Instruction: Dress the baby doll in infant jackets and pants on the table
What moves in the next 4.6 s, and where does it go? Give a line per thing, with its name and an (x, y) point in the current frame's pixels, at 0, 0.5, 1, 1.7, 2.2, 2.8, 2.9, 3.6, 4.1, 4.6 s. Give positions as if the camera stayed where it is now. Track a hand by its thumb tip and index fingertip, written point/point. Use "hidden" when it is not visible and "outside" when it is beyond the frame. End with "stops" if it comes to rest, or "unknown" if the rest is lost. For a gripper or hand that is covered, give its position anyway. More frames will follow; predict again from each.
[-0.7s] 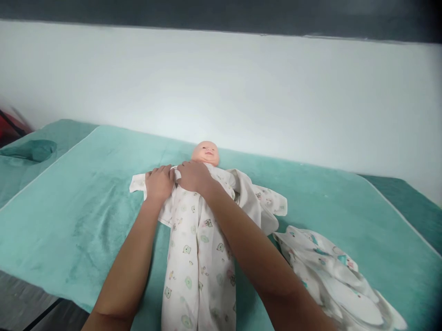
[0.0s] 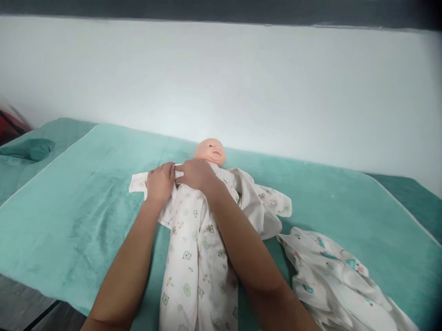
baby doll: (203, 197) (216, 197) (219, 196) (210, 197) (205, 199) (205, 191) (202, 190) (193, 196) (194, 205) (194, 205)
white pants with green and pink print: (198, 254) (198, 254) (198, 254) (198, 254) (198, 254) (198, 254) (198, 254) (198, 254) (192, 257) (193, 265)
white jacket with green and pink print: (247, 200) (178, 201) (177, 199) (270, 207) (249, 220) (250, 220) (248, 217) (247, 218) (252, 230) (252, 230)
left hand: (173, 167)/(174, 166) (169, 167)/(172, 165) (153, 168)/(159, 154) (186, 175)/(183, 167) (181, 174)/(181, 167) (244, 189)/(244, 184) (239, 187)/(241, 180) (227, 185)/(225, 178) (196, 189)/(190, 183) (183, 194)/(178, 208)
right hand: (178, 179)/(177, 176) (202, 168)/(197, 166) (202, 168)/(200, 163) (220, 170)/(213, 160) (257, 184)/(250, 173) (255, 182)/(250, 172) (257, 183)/(251, 172) (280, 170)/(274, 171) (200, 195)/(203, 180) (209, 199)/(221, 214)

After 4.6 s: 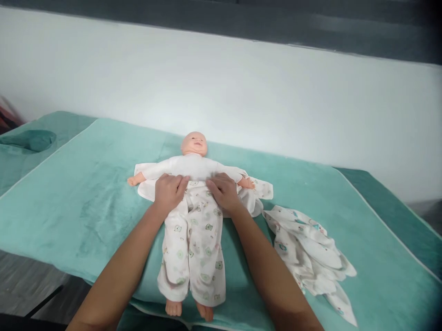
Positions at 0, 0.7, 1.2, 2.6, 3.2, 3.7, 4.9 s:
white pants with green and pink print: (193, 237) (192, 240) (190, 247) (198, 296) (195, 294) (192, 325) (211, 329)
left hand: (185, 177)/(180, 190) (168, 210)/(170, 206) (174, 219)/(172, 223) outside/(192, 281) outside/(158, 328) (169, 293)/(165, 286) (204, 216)/(171, 221)
right hand: (207, 181)/(216, 194) (217, 212)/(215, 210) (212, 223)/(214, 226) outside/(223, 305) (217, 313)/(238, 309) outside/(215, 296) (263, 323)/(256, 276)

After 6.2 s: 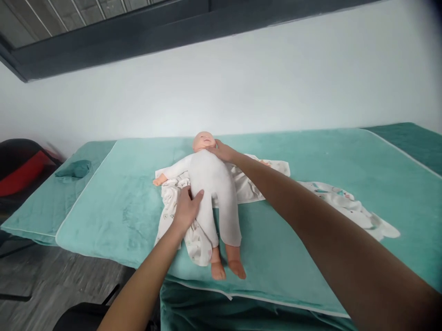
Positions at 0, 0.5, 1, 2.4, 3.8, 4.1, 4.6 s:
baby doll: (211, 179) (181, 167) (145, 166) stops
white pants with green and pink print: (184, 221) (184, 221) (184, 221) (212, 232) hidden hidden hidden
white jacket with green and pink print: (245, 184) (245, 184) (245, 184) (221, 216) hidden hidden hidden
white jacket with teal print: (349, 206) (349, 206) (349, 206) (349, 206) (349, 206) (349, 206) (313, 200)
left hand: (204, 191)/(198, 187) (173, 177)/(175, 174) (137, 175)/(137, 173) (216, 237)/(202, 210) (148, 328)/(136, 314) (207, 276)/(211, 264) (235, 231)/(232, 212)
right hand: (205, 148)/(210, 142) (176, 140)/(177, 140) unknown

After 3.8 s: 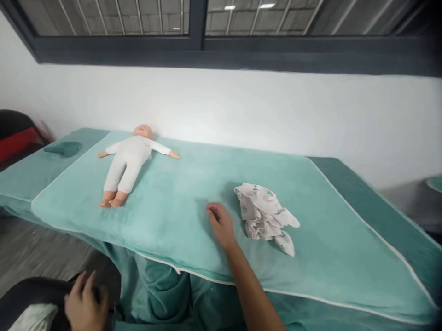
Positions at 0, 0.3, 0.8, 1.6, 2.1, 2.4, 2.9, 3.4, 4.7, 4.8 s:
white jacket with teal print: (266, 206) (266, 206) (255, 198) (262, 125) (202, 207) (200, 208) (201, 208) (199, 208) (191, 198) (189, 195)
white pants with teal print: (258, 228) (258, 228) (258, 228) (258, 228) (258, 228) (251, 215) (265, 211) (250, 215) (265, 226) (265, 226)
left hand: (104, 284)/(96, 272) (161, 239)/(165, 228) (192, 212)/(194, 199) (189, 208)/(181, 190) (174, 209)/(178, 193) (168, 208)/(174, 198) (180, 204)/(181, 194) (176, 193)/(177, 193) (146, 171)/(145, 172) (153, 163)/(152, 164)
right hand: (209, 211)/(206, 210) (243, 224)/(241, 213) (260, 201)/(258, 198) (404, 85)/(301, 108) (228, 214)/(231, 192) (246, 214)/(245, 200) (257, 207)/(264, 196) (234, 212)/(242, 193) (221, 169)/(225, 176) (219, 164)/(222, 170)

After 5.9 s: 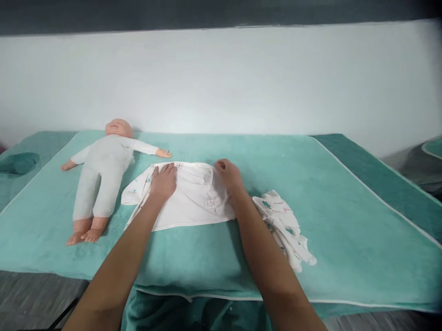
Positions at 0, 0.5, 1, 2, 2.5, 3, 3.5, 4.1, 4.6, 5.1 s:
white jacket with teal print: (191, 195) (189, 195) (181, 199) (182, 196) (182, 194) (182, 187) (189, 195) (183, 198) (183, 198) (175, 199)
left hand: (173, 176)/(178, 168) (173, 176)/(177, 169) (173, 176)/(177, 170) (173, 177)/(176, 170) (173, 177)/(176, 171) (173, 177)/(176, 171) (179, 180)/(185, 172) (179, 180)/(182, 173) (150, 193)/(158, 183) (133, 206)/(136, 191)
right hand: (216, 165)/(215, 166) (221, 186)/(225, 190) (203, 205)/(209, 205) (239, 181)/(243, 183) (248, 162)/(249, 161) (176, 212)/(179, 207) (227, 179)/(227, 181) (194, 177)/(194, 167) (192, 180)/(193, 169) (196, 180)/(192, 173)

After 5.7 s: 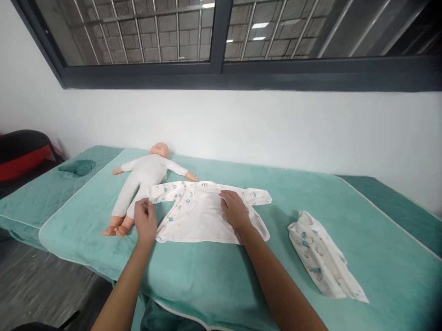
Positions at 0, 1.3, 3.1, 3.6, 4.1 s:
baby doll: (147, 173) (147, 173) (208, 201) (209, 207) (214, 207)
white jacket with teal print: (202, 212) (211, 210) (240, 221) (240, 221) (183, 217)
left hand: (151, 202)/(149, 199) (163, 228)/(164, 222) (201, 216)/(193, 202) (202, 219)/(193, 210) (181, 197)/(180, 193)
right hand: (223, 200)/(217, 196) (176, 209)/(171, 196) (211, 168)/(215, 163) (185, 182)/(185, 178) (180, 182)/(181, 179)

